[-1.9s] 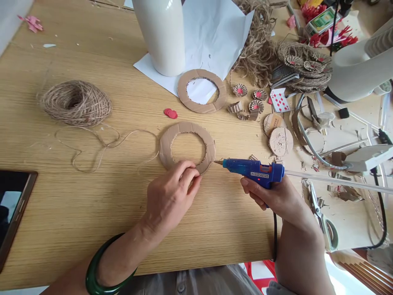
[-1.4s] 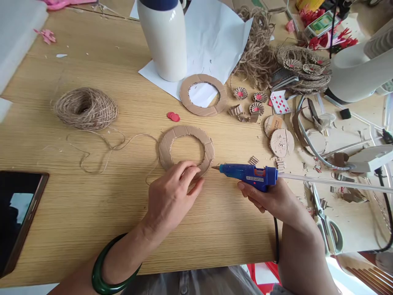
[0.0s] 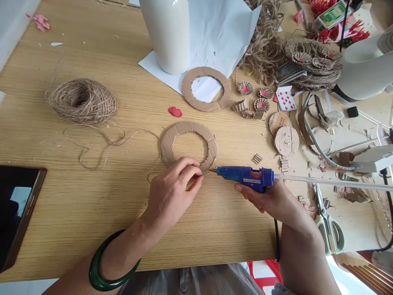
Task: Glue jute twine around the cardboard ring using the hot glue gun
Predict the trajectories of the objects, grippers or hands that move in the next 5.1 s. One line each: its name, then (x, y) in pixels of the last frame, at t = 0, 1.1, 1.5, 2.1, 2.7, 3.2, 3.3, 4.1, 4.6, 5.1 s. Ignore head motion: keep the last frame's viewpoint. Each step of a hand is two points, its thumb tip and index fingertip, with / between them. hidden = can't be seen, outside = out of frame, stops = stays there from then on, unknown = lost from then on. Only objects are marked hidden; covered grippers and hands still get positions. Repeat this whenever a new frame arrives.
blue hot glue gun: (251, 177) (257, 174) (256, 174) (256, 174) (254, 174) (257, 173) (258, 172) (265, 166) stops
cardboard ring: (189, 149) (191, 149) (191, 149) (191, 148) (191, 149) (192, 148) (192, 149) (192, 151) (196, 162) (196, 162)
jute twine strand: (112, 144) (112, 144) (112, 144) (112, 144) (112, 144) (112, 144) (112, 144) (112, 144) (109, 148) (122, 152)
left hand: (198, 173)/(201, 175) (199, 173)/(202, 176) (199, 173)/(202, 176) (199, 174)/(202, 176) (199, 174)/(202, 176) (199, 173)/(202, 176) (199, 174)/(202, 177) (191, 174)/(196, 158) (164, 176)/(176, 163) (133, 158)/(136, 161)
right hand: (235, 183)/(240, 189) (237, 182)/(246, 187) (236, 181)/(248, 190) (237, 182)/(247, 189) (236, 181)/(246, 190) (238, 179)/(251, 191) (238, 178)/(251, 189) (246, 172)/(255, 184) stops

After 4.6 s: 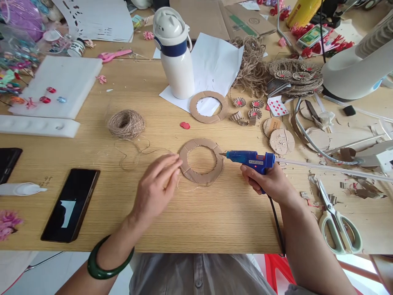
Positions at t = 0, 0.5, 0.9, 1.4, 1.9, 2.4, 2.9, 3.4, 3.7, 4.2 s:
blue hot glue gun: (255, 160) (255, 160) (254, 160) (257, 161) (257, 168) (255, 170) (253, 171) stops
jute twine strand: (141, 152) (148, 157) (142, 161) (129, 166) stops
left hand: (177, 172)/(186, 161) (155, 160)/(157, 163) (145, 164)/(147, 166) (207, 177)/(210, 172) (213, 173)/(212, 176) stops
right hand: (238, 165)/(249, 177) (238, 166)/(249, 176) (238, 166)/(248, 175) (239, 168)/(252, 178) (242, 173)/(250, 179) (240, 175)/(247, 181) (239, 177)/(245, 182) (239, 180)/(247, 186) stops

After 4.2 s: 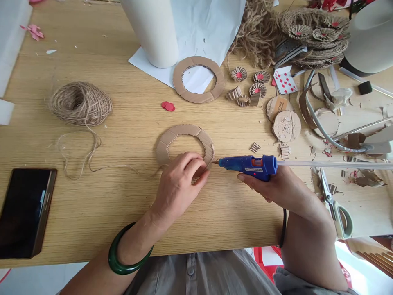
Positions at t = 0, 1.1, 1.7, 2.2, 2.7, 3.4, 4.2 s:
right hand: (237, 175)/(248, 183) (236, 175)/(247, 182) (236, 173)/(246, 177) (237, 172)/(248, 175) (235, 173)/(245, 176) (237, 173)/(250, 178) (237, 171)/(247, 174)

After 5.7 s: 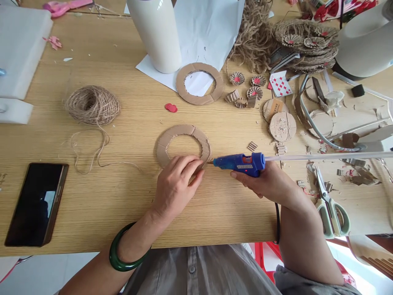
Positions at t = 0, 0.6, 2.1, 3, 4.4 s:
blue hot glue gun: (244, 164) (246, 163) (254, 158) (248, 160) (247, 163)
right hand: (231, 171)/(238, 174) (231, 171)/(235, 171) (235, 164)/(243, 171) (233, 167)/(238, 170) (233, 171)/(241, 176)

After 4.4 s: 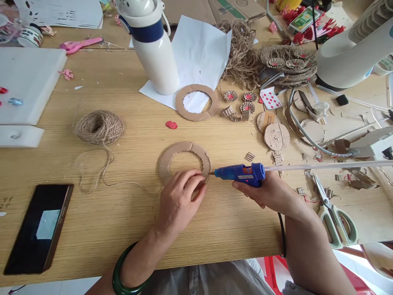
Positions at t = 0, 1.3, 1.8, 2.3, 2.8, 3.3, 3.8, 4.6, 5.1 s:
blue hot glue gun: (244, 174) (250, 164) (251, 170) (250, 170) (248, 172) (246, 176) (246, 176) (248, 174) (249, 174)
left hand: (202, 182)/(205, 179) (203, 182)/(208, 174) (206, 180)/(205, 179) (203, 179)/(204, 179) (206, 181)/(205, 174) (205, 181)/(207, 164) (204, 181)/(206, 162) (203, 180)/(206, 163) (204, 180)/(206, 167)
right hand: (232, 182)/(240, 186) (233, 172)/(248, 183) (235, 177)/(249, 187) (234, 178)/(243, 183) (234, 179)/(242, 184) (233, 183)/(242, 189) (232, 183)/(236, 184) (233, 182)/(239, 183) (234, 181)/(244, 185)

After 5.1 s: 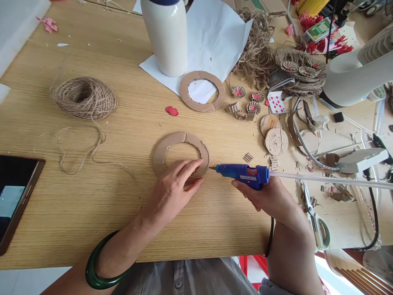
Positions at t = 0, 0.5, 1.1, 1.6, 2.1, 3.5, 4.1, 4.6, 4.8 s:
blue hot glue gun: (247, 175) (246, 173) (249, 171) (246, 173) (250, 171) (236, 160) (237, 173) (232, 172) (230, 172)
left hand: (200, 175)/(205, 161) (199, 175)/(202, 172) (199, 175)/(202, 172) (200, 176)/(201, 174) (201, 176)/(203, 170) (236, 193)/(236, 189) (238, 198)/(232, 206) (235, 198)/(229, 203) (233, 197)/(230, 202)
right hand: (231, 180)/(239, 185) (230, 179)/(242, 190) (231, 177)/(244, 190) (230, 179)/(238, 185) (232, 177)/(242, 186) (287, 207)/(287, 188) (271, 210)/(256, 204) (263, 201)/(252, 195) (263, 202)/(252, 196)

